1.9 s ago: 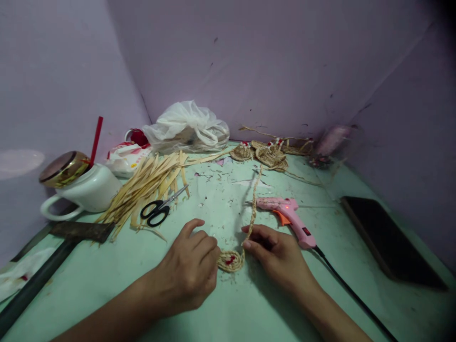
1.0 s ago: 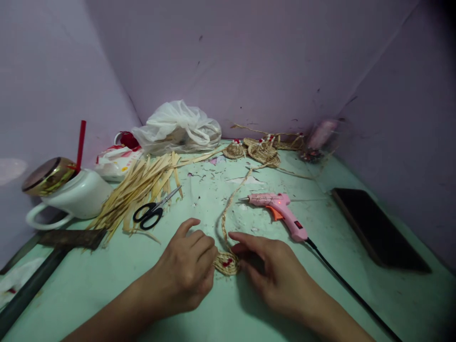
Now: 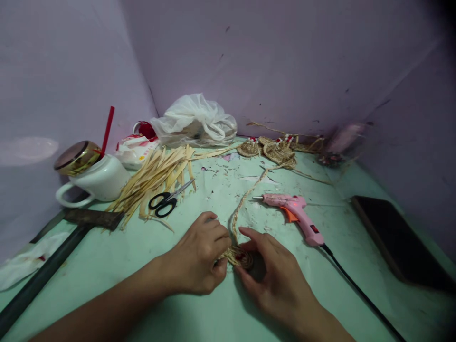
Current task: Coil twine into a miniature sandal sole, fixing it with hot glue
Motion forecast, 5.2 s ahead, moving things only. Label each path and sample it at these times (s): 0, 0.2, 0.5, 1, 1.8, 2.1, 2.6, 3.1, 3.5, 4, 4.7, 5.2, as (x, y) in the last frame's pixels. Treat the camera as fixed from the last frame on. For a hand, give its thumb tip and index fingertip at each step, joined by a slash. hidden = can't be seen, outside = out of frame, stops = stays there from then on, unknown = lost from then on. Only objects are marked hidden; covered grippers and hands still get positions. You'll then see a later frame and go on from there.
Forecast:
coiled braided twine sandal sole: (234, 256) (234, 256) (236, 255) (238, 255) (238, 255) (239, 256) (239, 256) (243, 257) (246, 253) (237, 230) (217, 216) (211, 211)
pink hot glue gun: (295, 207) (295, 207) (295, 207) (295, 207) (295, 207) (295, 207) (295, 207) (295, 207) (295, 207) (295, 207) (296, 207) (306, 208)
left hand: (224, 257)/(228, 258) (223, 257)/(228, 258) (227, 258)/(230, 258) (229, 260)/(232, 259) (229, 260)/(235, 259) (229, 260)/(235, 259) (229, 260)/(235, 259) (231, 258)/(237, 255) (232, 253)/(243, 247) (241, 239)/(240, 246) (227, 223)/(218, 224) (219, 217)/(214, 217)
right hand: (244, 263)/(238, 231) (242, 262)/(236, 229) (246, 263)/(239, 228) (248, 263)/(241, 251) (247, 263)/(240, 251) (247, 264)/(240, 252) (248, 262)/(241, 250) (250, 266)/(245, 242) (249, 251)/(246, 249) (242, 243)/(240, 239) (297, 222)/(301, 231) (314, 226)/(293, 228)

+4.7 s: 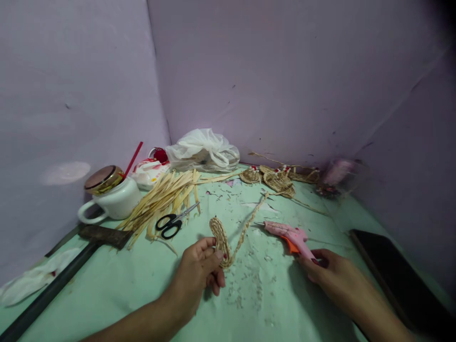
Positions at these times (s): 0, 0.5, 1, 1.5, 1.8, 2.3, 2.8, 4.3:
pink hot glue gun: (296, 237) (303, 239) (287, 257) (285, 258) (285, 257) (285, 255) (287, 251) (294, 246)
left hand: (230, 249)/(221, 249) (223, 242)/(217, 242) (224, 245)/(220, 244) (225, 245)/(220, 244) (225, 244)/(221, 244) (228, 246)/(223, 246) (229, 248)/(224, 248) (230, 251)/(225, 251)
right hand: (297, 253)/(302, 263) (309, 258)/(291, 259) (288, 279)/(277, 259) (291, 281)/(279, 258) (290, 276)/(281, 260) (289, 274)/(280, 256) (290, 269)/(280, 254) (293, 263)/(277, 261)

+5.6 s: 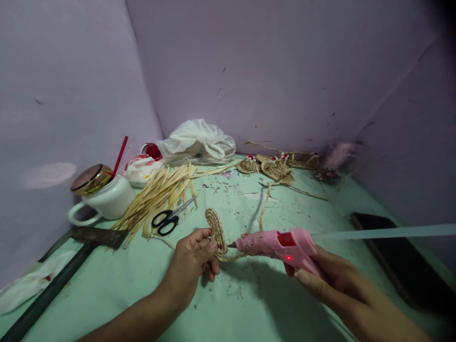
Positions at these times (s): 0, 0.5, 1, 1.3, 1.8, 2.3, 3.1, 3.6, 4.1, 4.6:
coiled braided twine sandal sole: (217, 233) (217, 232) (218, 232) (217, 232) (217, 233) (211, 233) (225, 250) (232, 260) (233, 269) (233, 268)
pink hot glue gun: (287, 248) (285, 252) (282, 256) (280, 258) (311, 234) (327, 213) (309, 223) stops
left hand: (223, 240)/(219, 239) (224, 239)/(219, 238) (224, 239)/(220, 240) (225, 238)/(219, 239) (224, 239)/(218, 239) (219, 238)/(210, 239) (232, 260)/(226, 260) (235, 272)/(232, 270) (227, 278)/(230, 285) (235, 289)/(229, 271)

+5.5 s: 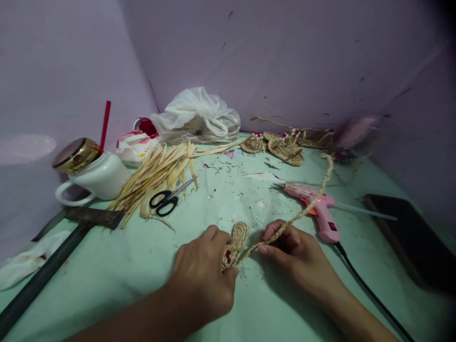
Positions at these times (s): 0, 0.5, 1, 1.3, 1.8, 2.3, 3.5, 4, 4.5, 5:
left hand: (229, 268)/(231, 248) (230, 269)/(230, 250) (230, 270)/(230, 251) (229, 271)/(231, 251) (229, 271)/(231, 249) (226, 267)/(230, 251) (222, 268)/(229, 251) (219, 263)/(230, 257) (226, 258)/(230, 249) (226, 257)/(231, 249)
right hand: (257, 245)/(266, 243) (276, 278)/(272, 274) (247, 259)/(239, 266) (256, 259)/(248, 268) (280, 252)/(274, 235) (245, 250)/(247, 250) (257, 240)/(249, 245) (254, 239)/(233, 225) (252, 243)/(233, 232) (253, 244)/(235, 232)

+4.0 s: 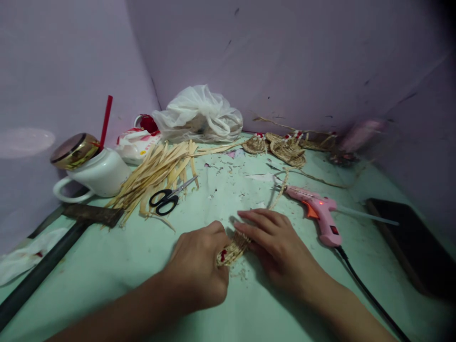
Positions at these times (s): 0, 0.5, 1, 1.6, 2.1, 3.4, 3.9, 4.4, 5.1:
coiled braided twine sandal sole: (232, 250) (235, 247) (234, 246) (240, 243) (239, 244) (235, 242) (237, 240) (241, 243) (240, 244)
left hand: (219, 264)/(230, 258) (227, 260)/(231, 251) (227, 258)/(232, 250) (235, 253)/(233, 249) (232, 250)/(237, 249) (228, 253)/(236, 254) (231, 253)/(236, 256) (230, 253)/(237, 253) (230, 254)/(237, 248)
right hand: (255, 240)/(235, 226) (253, 245)/(234, 233) (254, 245)/(236, 233) (257, 247)/(239, 235) (255, 244)/(240, 233) (243, 247)/(233, 254) (243, 249)/(233, 254) (260, 244)/(252, 227) (266, 239)/(252, 235)

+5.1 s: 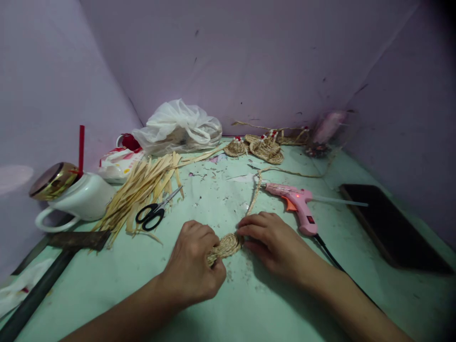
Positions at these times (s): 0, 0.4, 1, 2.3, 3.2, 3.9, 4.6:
coiled braided twine sandal sole: (224, 248) (224, 248) (224, 248) (187, 213) (208, 224) (209, 225) (213, 226)
pink hot glue gun: (299, 199) (299, 199) (299, 199) hidden (287, 208) (286, 206) (289, 202)
left hand: (215, 259)/(221, 253) (216, 258)/(220, 253) (215, 260)/(220, 256) (187, 219)/(188, 213) (205, 233)/(208, 223) stops
right hand: (248, 239)/(235, 238) (250, 240)/(243, 242) (236, 244)/(241, 242) unknown

